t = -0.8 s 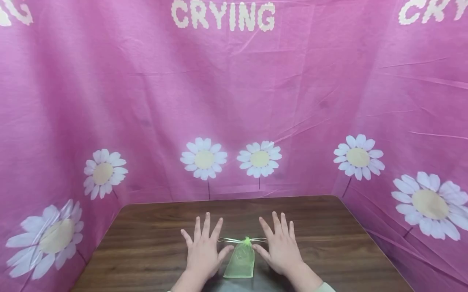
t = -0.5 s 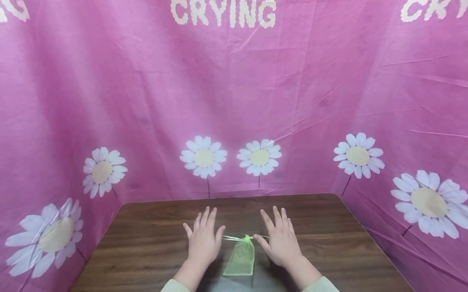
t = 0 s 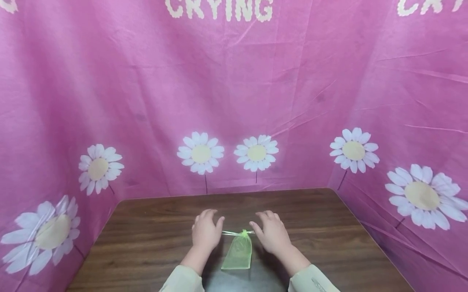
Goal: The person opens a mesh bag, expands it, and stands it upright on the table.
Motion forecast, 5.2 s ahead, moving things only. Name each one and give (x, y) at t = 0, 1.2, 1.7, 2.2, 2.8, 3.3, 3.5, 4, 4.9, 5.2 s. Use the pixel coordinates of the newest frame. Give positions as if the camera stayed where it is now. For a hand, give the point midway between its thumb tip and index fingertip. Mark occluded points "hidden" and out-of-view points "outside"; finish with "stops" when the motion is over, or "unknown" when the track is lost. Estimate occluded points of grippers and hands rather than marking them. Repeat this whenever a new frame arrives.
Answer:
green mesh drawstring bag: (238, 252) (239, 251) (241, 252) (242, 253) (248, 255) stops
left hand: (224, 216) (239, 230) (240, 232) (243, 235) stops
right hand: (259, 220) (253, 233) (252, 234) (251, 236) (255, 239) (255, 240) (254, 239) (254, 236) stops

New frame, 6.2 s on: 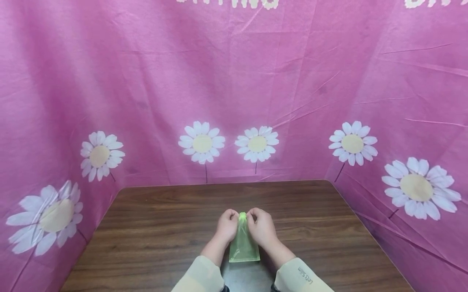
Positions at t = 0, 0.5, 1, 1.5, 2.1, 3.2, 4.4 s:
left hand: (242, 218) (238, 219) (235, 219) (234, 219) (238, 216) (245, 227) (248, 227)
right hand: (252, 218) (255, 218) (257, 218) (261, 219) (250, 226) (254, 228) (262, 228)

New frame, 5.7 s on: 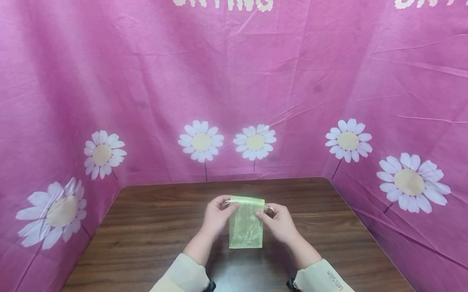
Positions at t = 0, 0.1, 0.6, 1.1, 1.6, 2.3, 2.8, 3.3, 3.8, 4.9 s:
green mesh drawstring bag: (246, 223) (247, 221) (243, 216) (247, 209) (247, 206) (250, 218) (247, 220) (248, 224) (248, 227) (249, 231)
left hand: (242, 205) (243, 210) (239, 211) (241, 218) (241, 219) (246, 227) (245, 217) (255, 217) (245, 214) (256, 220)

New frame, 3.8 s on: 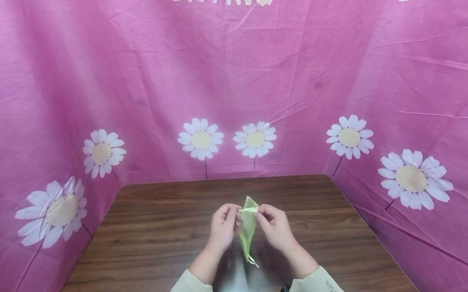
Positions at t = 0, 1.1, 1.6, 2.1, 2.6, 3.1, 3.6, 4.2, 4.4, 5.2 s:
green mesh drawstring bag: (248, 225) (249, 230) (253, 233) (250, 232) (247, 235) (246, 237) (248, 238) (247, 232) stops
left hand: (245, 212) (256, 218) (260, 221) (253, 220) (241, 220) (245, 224) stops
right hand: (257, 217) (256, 220) (259, 222) (258, 220) (264, 224) (262, 220) (257, 224) (262, 228) (261, 223) (261, 227)

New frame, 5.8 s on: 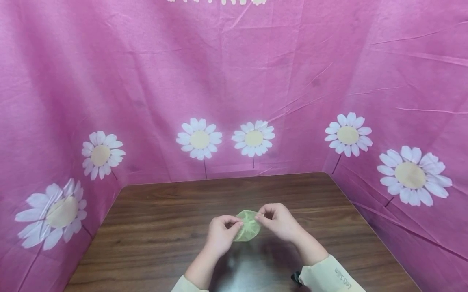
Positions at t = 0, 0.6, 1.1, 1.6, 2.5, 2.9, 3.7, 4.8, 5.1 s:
green mesh drawstring bag: (247, 226) (246, 223) (245, 225) (243, 222) (243, 220) (243, 220) (242, 213) (243, 206) (246, 208)
left hand: (247, 226) (243, 225) (240, 227) (237, 227) (238, 223) (237, 224) (235, 224) stops
right hand: (261, 222) (258, 224) (258, 229) (260, 226) (258, 221) (259, 219) (262, 220) (256, 216) (263, 192)

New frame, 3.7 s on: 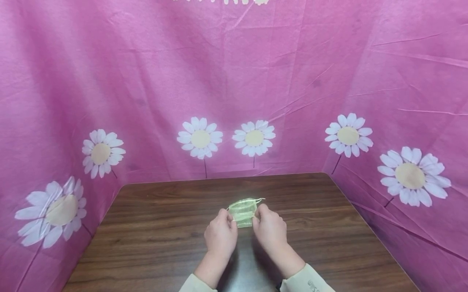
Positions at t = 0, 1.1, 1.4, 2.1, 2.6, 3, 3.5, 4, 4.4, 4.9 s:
green mesh drawstring bag: (243, 213) (244, 205) (246, 208) (249, 212) (253, 202) (253, 203) (254, 205) (253, 206) (253, 205) (254, 212)
left hand: (235, 224) (232, 219) (233, 222) (236, 217) (259, 231) (261, 230) (256, 224) (238, 217) (236, 218) (242, 216)
right hand: (262, 220) (257, 216) (264, 191) (262, 204) (267, 196) (267, 196) (268, 199) (268, 202) (268, 202) (264, 210)

